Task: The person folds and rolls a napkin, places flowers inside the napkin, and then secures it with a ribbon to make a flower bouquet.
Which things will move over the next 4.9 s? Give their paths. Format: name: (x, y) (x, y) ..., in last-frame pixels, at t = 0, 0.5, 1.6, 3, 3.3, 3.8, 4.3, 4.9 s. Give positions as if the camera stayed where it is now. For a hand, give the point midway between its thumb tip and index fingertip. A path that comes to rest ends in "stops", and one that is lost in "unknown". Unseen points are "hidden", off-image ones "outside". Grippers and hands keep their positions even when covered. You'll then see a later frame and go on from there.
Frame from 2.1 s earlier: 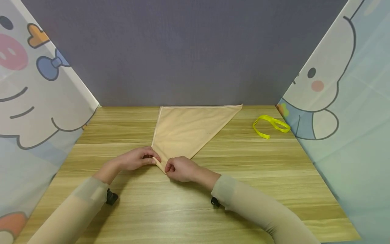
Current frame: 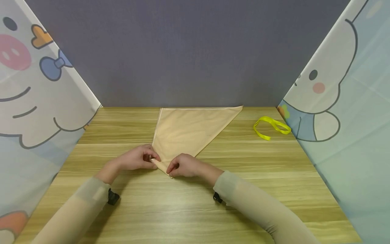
right hand: (166, 179) (166, 181) (170, 171) (170, 173) (168, 176) (168, 181) (171, 177) (172, 175)

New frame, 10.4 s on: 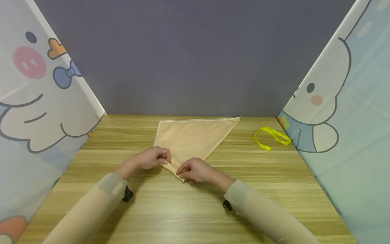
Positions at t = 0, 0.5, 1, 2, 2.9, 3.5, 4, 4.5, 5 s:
left hand: (166, 165) (166, 167) (167, 167) (167, 170) (168, 166) (169, 162) (170, 162) (166, 165) (169, 174)
right hand: (176, 180) (177, 180) (178, 180) (179, 181) (182, 177) (183, 174) (183, 175) (184, 177) (189, 183)

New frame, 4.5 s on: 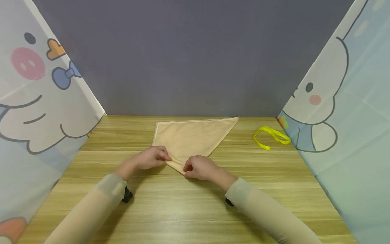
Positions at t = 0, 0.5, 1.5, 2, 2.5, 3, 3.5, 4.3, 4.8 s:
peach cloth napkin: (187, 144) (186, 147) (189, 150) (189, 150) (190, 150) (190, 152) stops
left hand: (166, 165) (169, 174) (171, 176) (172, 173) (172, 176) (174, 180) (175, 182) (176, 175) (176, 175)
right hand: (183, 178) (189, 183) (195, 186) (194, 182) (195, 182) (195, 189) (198, 190) (198, 186) (199, 186)

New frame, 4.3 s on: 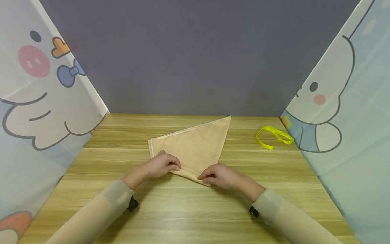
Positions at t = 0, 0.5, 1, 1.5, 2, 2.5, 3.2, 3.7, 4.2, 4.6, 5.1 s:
left hand: (178, 173) (178, 174) (176, 177) (178, 184) (181, 184) (180, 178) (181, 182) (184, 186) (185, 178) (184, 177) (186, 180)
right hand: (200, 185) (200, 184) (199, 187) (204, 192) (207, 187) (208, 184) (209, 187) (212, 190) (213, 182) (212, 180) (209, 182)

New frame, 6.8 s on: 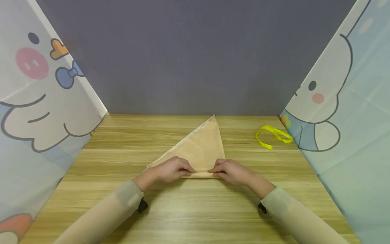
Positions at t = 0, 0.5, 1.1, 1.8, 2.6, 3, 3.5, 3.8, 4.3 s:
left hand: (192, 178) (191, 175) (190, 179) (189, 178) (187, 174) (188, 178) (187, 175) stops

